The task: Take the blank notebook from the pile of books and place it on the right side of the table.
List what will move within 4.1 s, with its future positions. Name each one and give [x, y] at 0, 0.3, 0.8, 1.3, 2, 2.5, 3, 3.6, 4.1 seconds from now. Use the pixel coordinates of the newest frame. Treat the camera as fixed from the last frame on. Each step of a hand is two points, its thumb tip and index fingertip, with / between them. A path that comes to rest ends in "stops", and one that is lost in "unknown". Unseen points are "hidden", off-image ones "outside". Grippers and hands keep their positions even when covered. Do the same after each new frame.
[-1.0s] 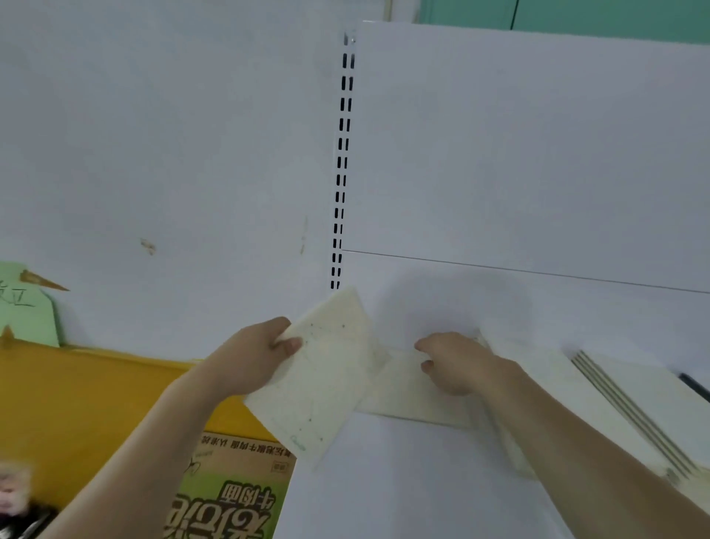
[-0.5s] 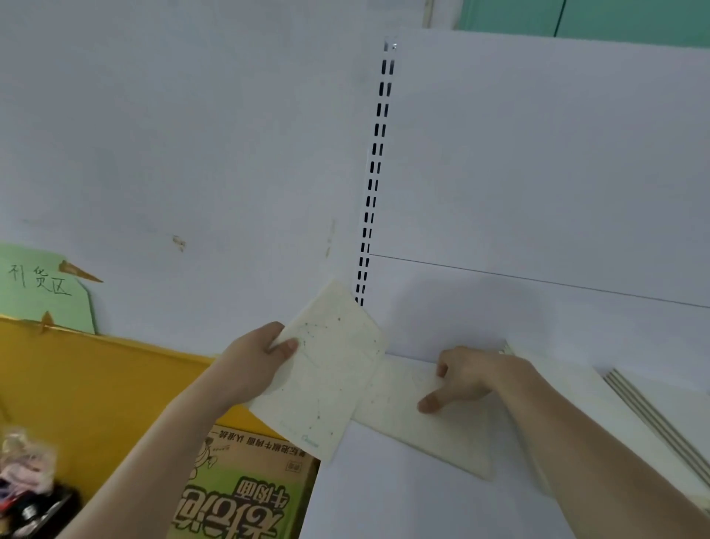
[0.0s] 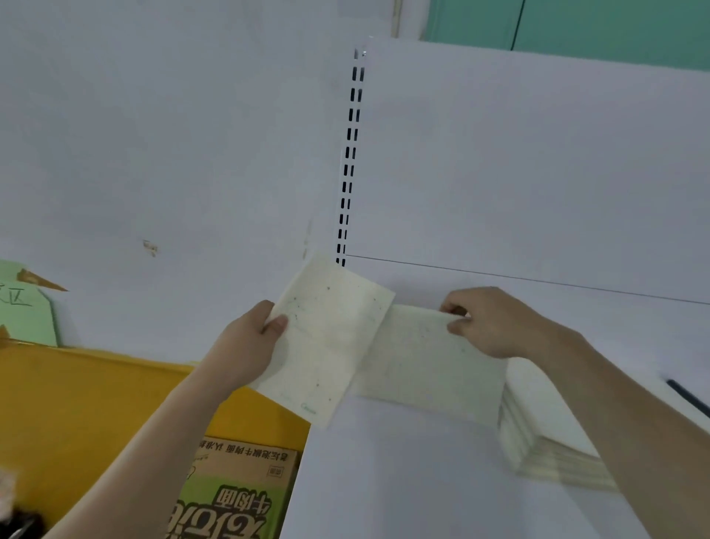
cream notebook with green speckles: [322, 339] [323, 321] [296, 301] hidden hidden hidden hidden hidden hidden
cream notebook with pink speckles: [430, 362] [457, 290] [407, 309] [401, 338] [579, 306] outside [699, 425] [709, 423] [699, 423]
left hand: [283, 310]/[282, 326] [285, 296]/[288, 308] [268, 274]/[280, 284] [367, 319]/[369, 319] [528, 320]/[518, 303] [685, 357]/[649, 339] [684, 408]/[633, 402] outside/[656, 430] [698, 483]/[652, 415]
right hand: [447, 324]/[440, 318] [493, 258]/[478, 253] [442, 259]/[423, 251] [420, 271]/[443, 209] [652, 325]/[630, 304] outside outside outside outside

